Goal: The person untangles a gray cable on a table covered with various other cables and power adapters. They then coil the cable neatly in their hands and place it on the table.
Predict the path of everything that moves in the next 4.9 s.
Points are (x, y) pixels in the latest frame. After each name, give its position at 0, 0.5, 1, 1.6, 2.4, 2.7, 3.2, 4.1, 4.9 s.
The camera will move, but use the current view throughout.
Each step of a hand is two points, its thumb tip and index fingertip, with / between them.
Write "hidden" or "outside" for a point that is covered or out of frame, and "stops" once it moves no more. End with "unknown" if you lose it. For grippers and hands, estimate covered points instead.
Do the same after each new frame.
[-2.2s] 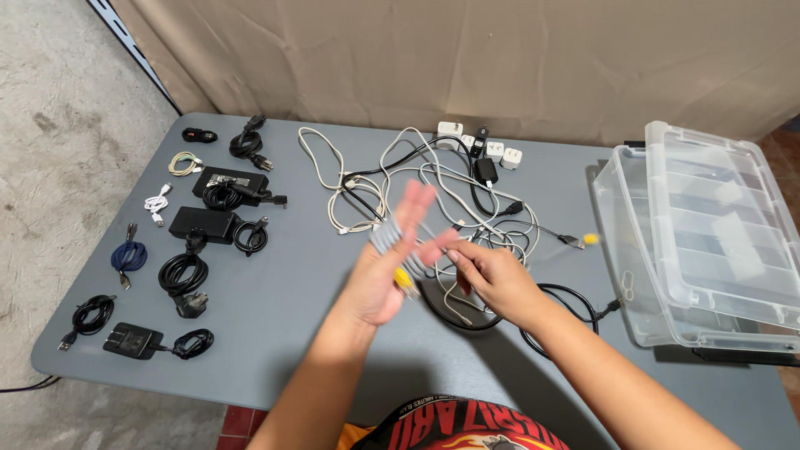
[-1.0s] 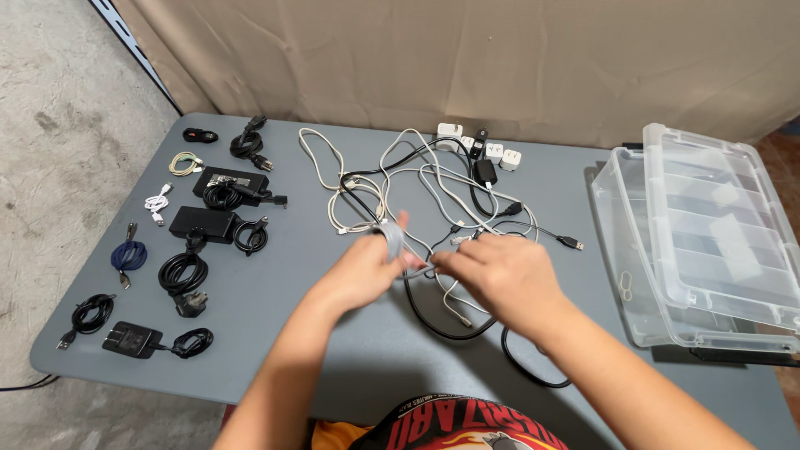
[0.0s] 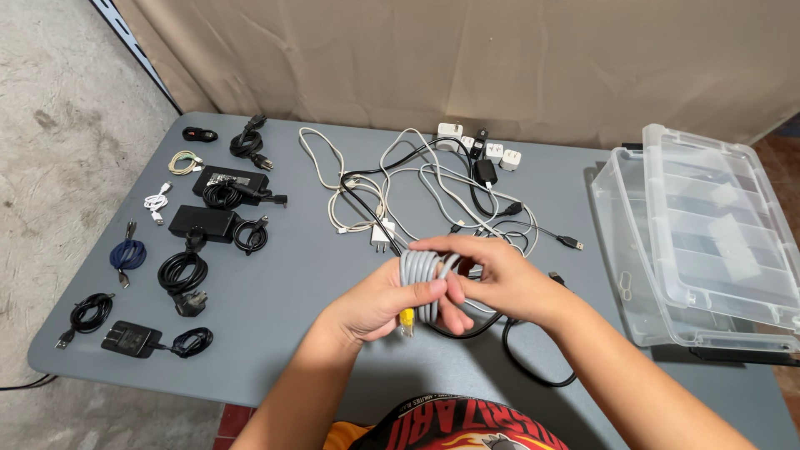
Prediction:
gray Ethernet cable with yellow plugs: (421, 273) (432, 274) (424, 268) (424, 265) (438, 278) (446, 281) (440, 282) (448, 272) (432, 265)
left hand: (441, 283)/(454, 296) (447, 270)/(469, 266) (423, 239)/(443, 234) (436, 249)/(450, 237) (468, 290)/(486, 247) (475, 297)/(497, 251) (459, 295)/(487, 271) (473, 269)/(480, 234) (443, 256)/(458, 219)
right hand: (445, 282)/(416, 245) (456, 270)/(429, 255) (440, 309)/(448, 241) (439, 304)/(454, 266) (478, 239)/(469, 236) (464, 281)/(440, 253) (461, 285)/(426, 255) (463, 269)/(446, 260) (455, 269)/(442, 267)

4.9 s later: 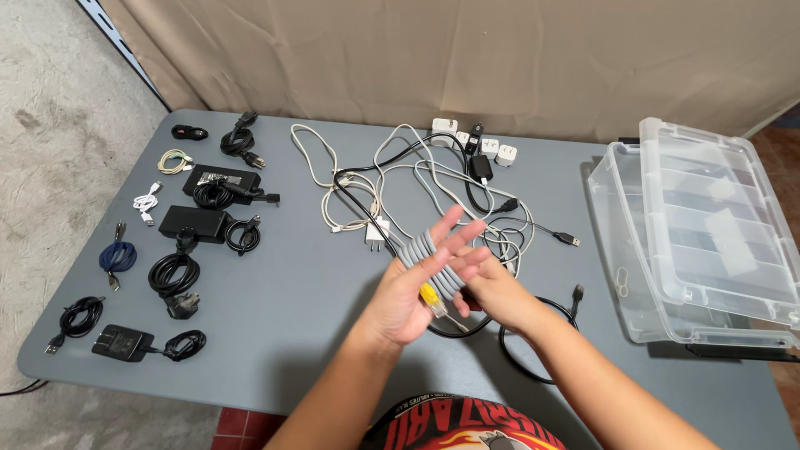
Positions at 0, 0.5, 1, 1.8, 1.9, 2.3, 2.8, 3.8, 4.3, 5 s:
gray Ethernet cable with yellow plugs: (429, 261) (397, 246) (372, 245) (447, 288) (447, 286) (422, 285) (381, 264) (433, 292) (459, 302) (452, 279)
left hand: (440, 253)/(455, 215) (408, 234)/(403, 193) (385, 229)/(367, 211) (477, 323)/(486, 314) (471, 320)/(496, 281) (442, 292)/(475, 257) (384, 240)/(404, 207) (452, 313)/(469, 294) (475, 306)/(468, 321) (470, 289)/(469, 275)
right hand: (452, 265)/(439, 262) (448, 257)/(443, 257) (448, 286)/(443, 271) (487, 263)/(493, 237) (487, 263)/(490, 245) (495, 219)/(484, 216) (459, 268)/(454, 286) (464, 284)/(466, 269) (489, 352)/(432, 250) (458, 268)/(444, 245)

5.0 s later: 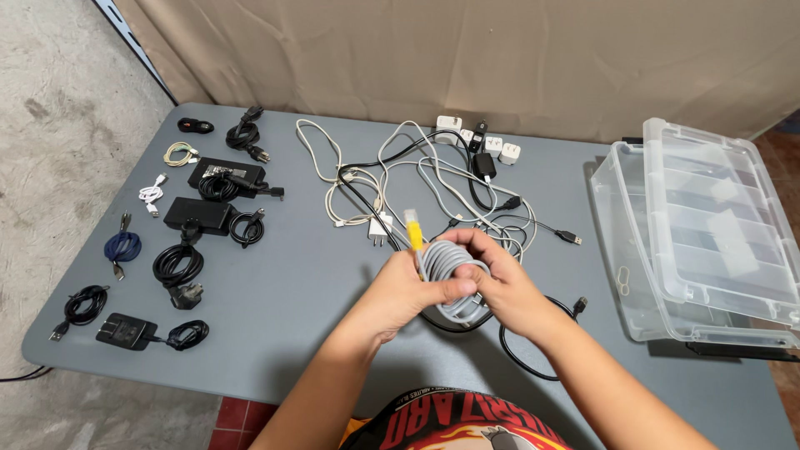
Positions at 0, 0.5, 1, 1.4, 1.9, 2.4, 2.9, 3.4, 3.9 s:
gray Ethernet cable with yellow plugs: (450, 275) (449, 265) (461, 255) (470, 265) (454, 269) (456, 271) (459, 275) (445, 257) (404, 234)
left hand: (468, 285)/(467, 271) (455, 263)/(457, 254) (475, 262)/(459, 244) (462, 282)/(475, 251) (464, 298)/(473, 290) (458, 277)/(472, 297) (466, 298)/(478, 303) (441, 271)/(455, 279) (403, 234)/(415, 240)
right hand: (457, 264)/(443, 242) (458, 251)/(448, 244) (488, 235)/(463, 239) (498, 223)/(467, 232) (477, 232)/(448, 243) (479, 229)/(446, 245) (470, 227)/(451, 250) (484, 222)/(459, 217) (476, 293)/(457, 278)

